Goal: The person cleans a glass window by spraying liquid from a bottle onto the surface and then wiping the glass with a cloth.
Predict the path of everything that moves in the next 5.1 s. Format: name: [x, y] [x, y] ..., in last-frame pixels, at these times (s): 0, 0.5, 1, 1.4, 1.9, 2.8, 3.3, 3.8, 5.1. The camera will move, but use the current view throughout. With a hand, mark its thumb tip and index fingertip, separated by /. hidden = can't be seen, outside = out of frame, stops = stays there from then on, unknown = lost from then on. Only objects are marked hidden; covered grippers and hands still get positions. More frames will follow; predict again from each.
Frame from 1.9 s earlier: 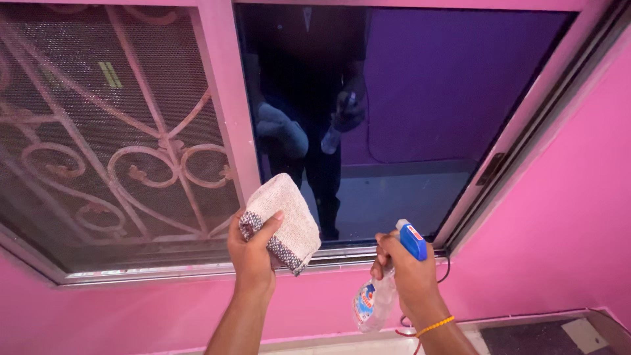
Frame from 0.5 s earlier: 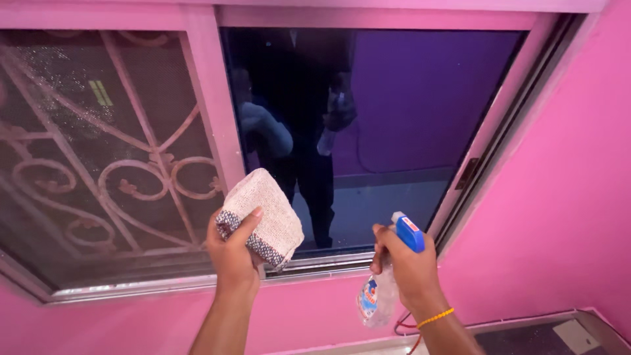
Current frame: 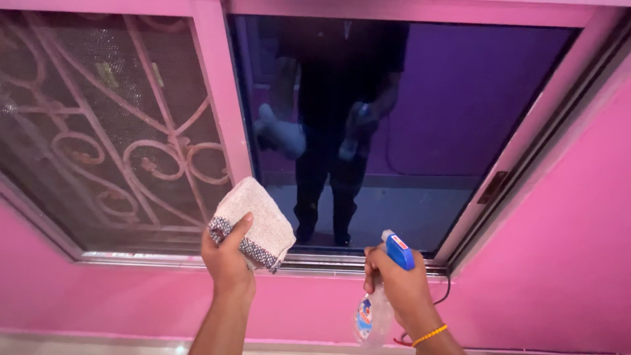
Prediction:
white cloth with dark patterned border: [253, 224] [275, 235] [309, 234] [289, 239] [268, 244] [337, 237] [334, 199] [315, 177] [192, 189]
clear spray bottle with blue nozzle: [381, 291] [411, 293] [438, 321] [395, 332] [380, 334] [463, 327] [482, 287] [472, 282] [340, 288]
left hand: [248, 217]/[234, 207] [271, 228]/[253, 218] [305, 228]/[289, 219] [285, 233]/[270, 223] [263, 237]/[250, 231] [336, 230]/[317, 218] [333, 189]/[312, 173] [310, 172]/[290, 158] [183, 186]/[170, 177]
right hand: [373, 255]/[370, 261] [407, 255]/[406, 264] [437, 278]/[435, 285] [385, 294]/[384, 302] [371, 294]/[371, 302] [465, 279]/[463, 289] [492, 241]/[488, 244] [477, 237]/[478, 245] [328, 255]/[329, 263]

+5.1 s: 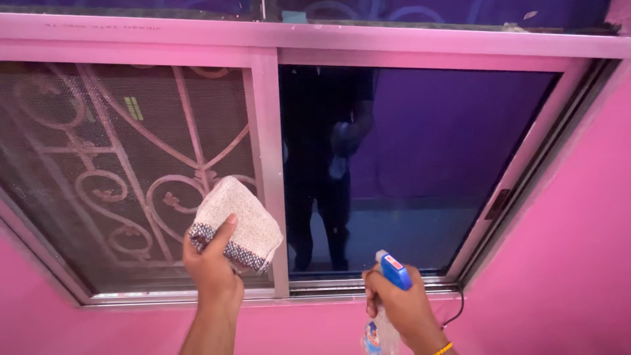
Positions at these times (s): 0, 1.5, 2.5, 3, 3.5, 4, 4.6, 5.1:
white cloth with dark patterned border: [238, 223] [285, 262] [325, 256] [354, 240] [353, 221] [346, 182] [347, 145] [347, 148]
clear spray bottle with blue nozzle: [385, 311] [414, 341] [480, 352] [515, 335] [527, 308] [537, 292] [543, 274] [569, 270]
left hand: [232, 221]/[215, 212] [281, 257]/[263, 252] [321, 250]/[305, 241] [353, 233]/[334, 223] [353, 216]/[333, 203] [346, 174]/[323, 160] [352, 136]/[324, 116] [350, 140]/[322, 121]
right hand: [370, 279]/[371, 287] [395, 312]/[397, 320] [471, 310]/[472, 324] [508, 293]/[508, 307] [526, 263]/[522, 275] [534, 243]/[529, 249] [527, 225]/[525, 237] [575, 225]/[563, 223]

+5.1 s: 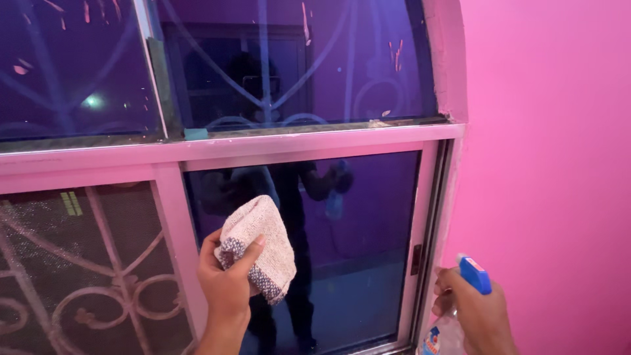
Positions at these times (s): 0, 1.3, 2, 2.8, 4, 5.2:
white cloth with dark patterned border: [258, 247] [216, 113] [227, 176] [275, 228] [347, 191] [308, 194]
clear spray bottle with blue nozzle: [452, 318] [355, 36] [326, 53] [328, 96] stops
left hand: [259, 239]/[237, 227] [224, 106]/[186, 76] [242, 172]/[209, 145] [291, 236]/[258, 202] [216, 172]/[170, 136] [195, 196]/[170, 163]
right hand: [445, 278]/[439, 277] outside [307, 11]/outside [305, 189]/[314, 174] [321, 184]/[353, 164] [280, 193]/[309, 171]

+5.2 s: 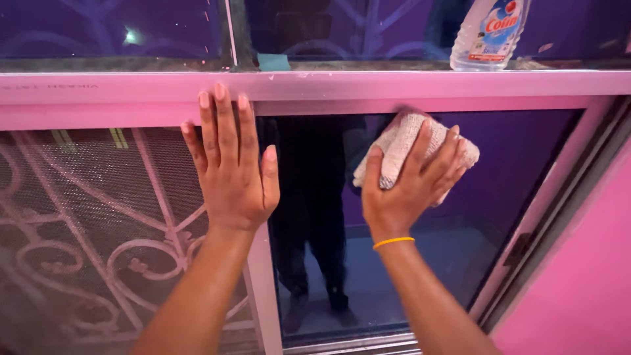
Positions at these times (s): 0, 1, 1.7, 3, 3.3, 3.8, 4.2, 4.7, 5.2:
white cloth with dark patterned border: [416, 156] [354, 162] [518, 152] [531, 165] [507, 203] [474, 148] [316, 220] [384, 191] [335, 179]
left hand: [268, 147]/[239, 99] [278, 159]/[250, 110] [274, 156]/[239, 106] [264, 187]/[220, 139] [261, 186]/[221, 136] [259, 182]/[228, 140] [260, 184]/[237, 141] stops
right hand: [374, 150]/[425, 122] [303, 169]/[337, 134] [477, 158]/[536, 125] [490, 175]/[543, 145] [472, 208]/[519, 183] [443, 133]/[511, 121] [281, 243]/[275, 213] [344, 208]/[366, 171] [305, 193]/[326, 161]

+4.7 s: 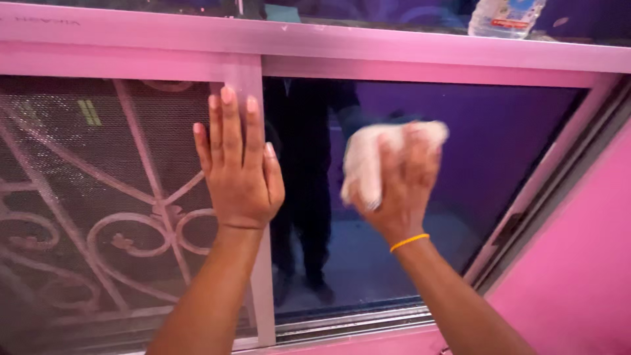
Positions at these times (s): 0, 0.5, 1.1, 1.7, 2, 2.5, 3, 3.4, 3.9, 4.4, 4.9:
white cloth with dark patterned border: [389, 160] [341, 147] [399, 144] [332, 208] [433, 150] [474, 131] [503, 186] [545, 121] [449, 217] [525, 149] [471, 206]
left hand: [263, 147]/[249, 100] [267, 148]/[247, 100] [266, 148]/[243, 102] [272, 150]/[246, 102] [272, 146]/[242, 98] [255, 146]/[233, 102] [273, 164]/[226, 108] [272, 169]/[233, 112] [277, 164]/[237, 106] [267, 164]/[235, 109] [275, 171]/[237, 115]
right hand: [347, 178]/[373, 139] [309, 161]/[333, 128] [352, 166]/[377, 127] [317, 230]/[300, 206] [396, 162]/[435, 123] [428, 147]/[470, 107] [467, 187]/[511, 160] [502, 119]/[565, 89] [420, 221]/[444, 196] [484, 153]/[535, 129] [436, 212]/[470, 190]

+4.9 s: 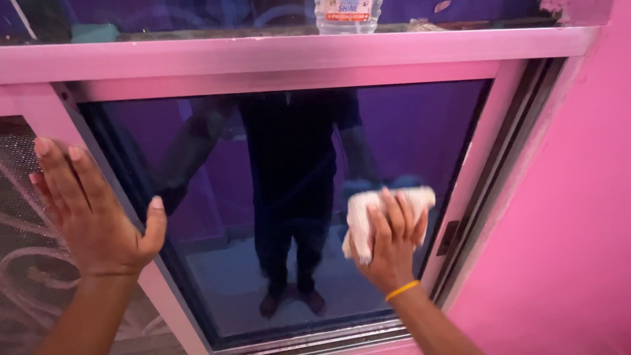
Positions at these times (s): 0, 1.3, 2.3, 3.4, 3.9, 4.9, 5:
white cloth with dark patterned border: [386, 220] [283, 145] [265, 202] [246, 148] [239, 257] [278, 188] [306, 169]
left hand: [152, 200]/[72, 148] [130, 202]/[92, 158] stops
right hand: [356, 227]/[380, 203] [257, 148]/[291, 121] [245, 222]/[239, 194] [211, 141]/[238, 106] [236, 285]/[201, 265] [257, 218]/[243, 194] [278, 197]/[270, 169]

